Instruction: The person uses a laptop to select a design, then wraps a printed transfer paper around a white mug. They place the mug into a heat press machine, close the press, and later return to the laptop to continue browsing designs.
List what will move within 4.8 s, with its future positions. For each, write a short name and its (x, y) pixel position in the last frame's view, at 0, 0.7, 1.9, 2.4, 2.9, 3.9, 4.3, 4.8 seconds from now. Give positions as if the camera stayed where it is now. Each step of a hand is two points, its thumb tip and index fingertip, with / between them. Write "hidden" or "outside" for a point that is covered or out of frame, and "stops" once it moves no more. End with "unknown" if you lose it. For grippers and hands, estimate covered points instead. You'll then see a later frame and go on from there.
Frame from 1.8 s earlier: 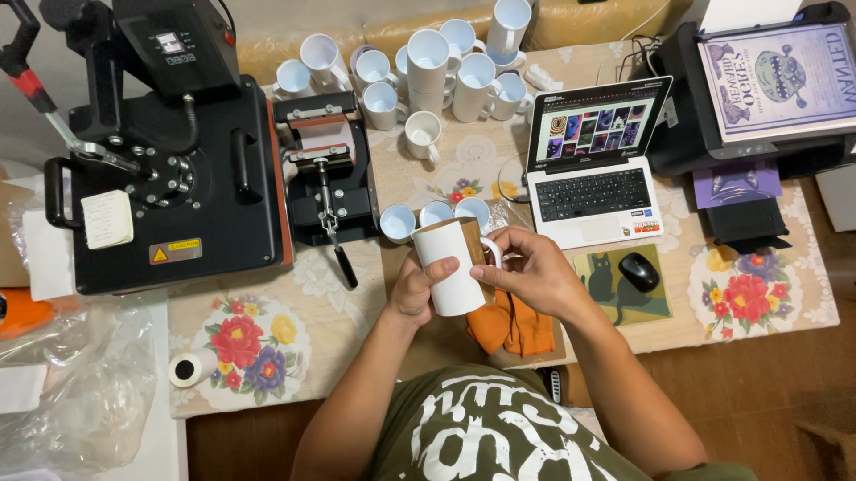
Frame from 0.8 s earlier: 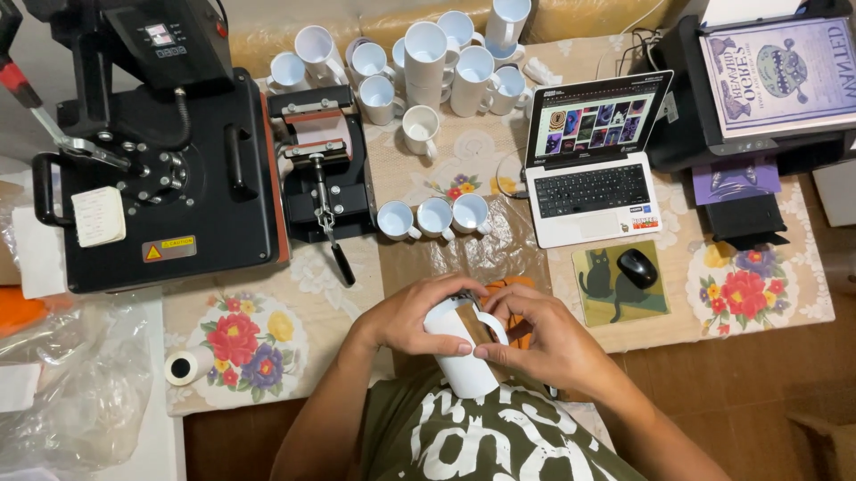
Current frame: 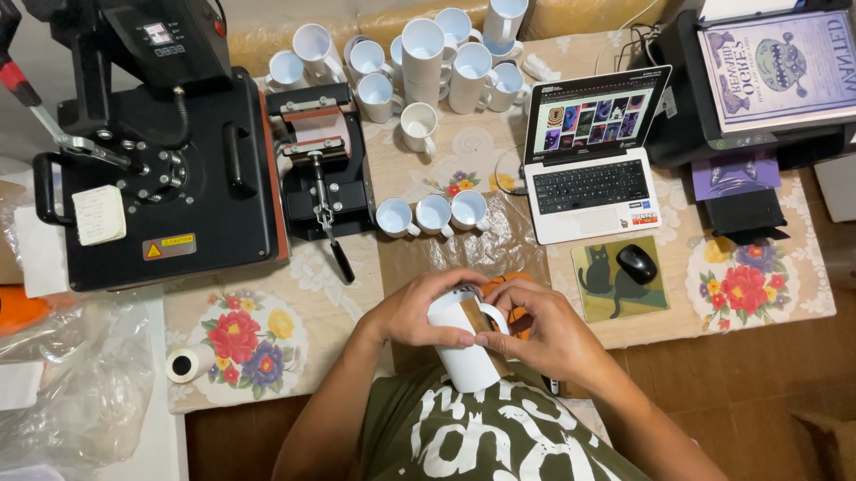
white mug wrapped in transfer paper: (465, 339) (454, 293) (444, 260) (433, 249) (407, 246) (394, 155) (399, 162) (394, 152)
left hand: (470, 345)/(485, 279) (475, 322)/(466, 255) (484, 255)/(447, 220) (457, 233)/(415, 207) (414, 241)/(377, 205) (235, 87)/(183, 60) (228, 82)/(183, 52) (323, 230)/(309, 213)
right hand: (481, 339)/(503, 326) (481, 310)/(502, 296) (466, 267)/(484, 258) (452, 257)/(468, 247) (412, 257)/(431, 247) (381, 161)/(388, 146) (384, 165)/(395, 153) (376, 156)/(389, 138)

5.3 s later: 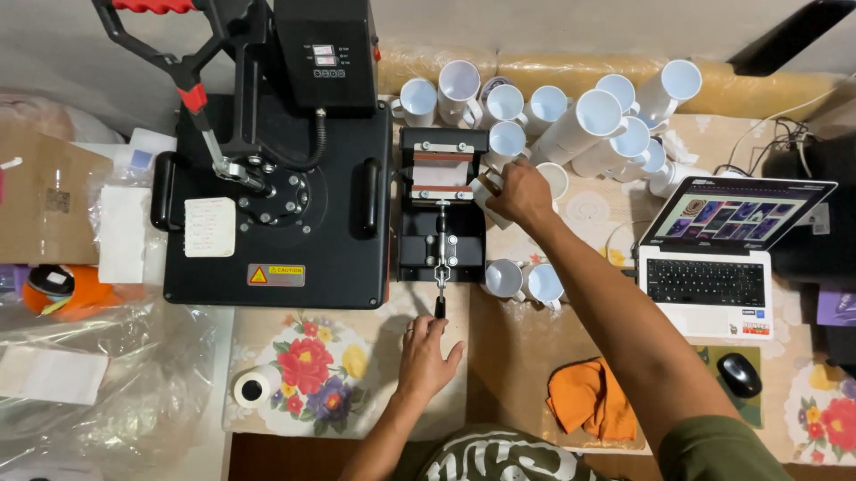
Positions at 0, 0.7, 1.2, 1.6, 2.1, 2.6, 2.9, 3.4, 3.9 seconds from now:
white mug wrapped in transfer paper: (492, 190) (480, 176) (471, 176) (449, 175) (433, 178) (450, 178) stops
black-handled mug press lever: (440, 313) (440, 316) (441, 316) (440, 314) (438, 315) (442, 305) (437, 207) (494, 237) (494, 237)
black computer mouse: (738, 374) (738, 374) (738, 374) (738, 374) (738, 374) (738, 374) (738, 374) (738, 374) (721, 381)
left hand: (462, 344)/(445, 323) (461, 328)/(441, 314) (460, 328)/(441, 315) (459, 333)/(440, 320) (455, 328)/(431, 312) (450, 330)/(439, 307) (467, 203)/(451, 175) (510, 266)/(494, 231) (642, 416)/(636, 381)
right hand: (491, 200)/(506, 186) (489, 196)/(485, 176) (488, 193)/(483, 177) (468, 185)/(465, 171) (444, 183)/(446, 170) (472, 184)/(476, 166) (523, 341)/(525, 331) (626, 412)/(642, 398) (707, 403)/(728, 377)

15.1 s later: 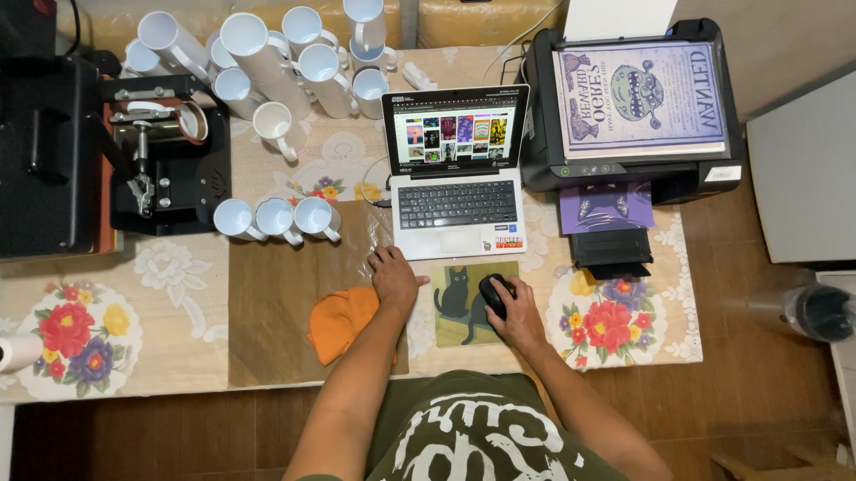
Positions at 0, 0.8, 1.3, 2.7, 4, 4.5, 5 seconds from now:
left hand: (426, 279)/(390, 251) (442, 250)/(420, 224) (445, 232)/(417, 214) (459, 218)/(421, 206) (449, 239)/(420, 220) (449, 236)/(423, 216) (451, 232)/(422, 215)

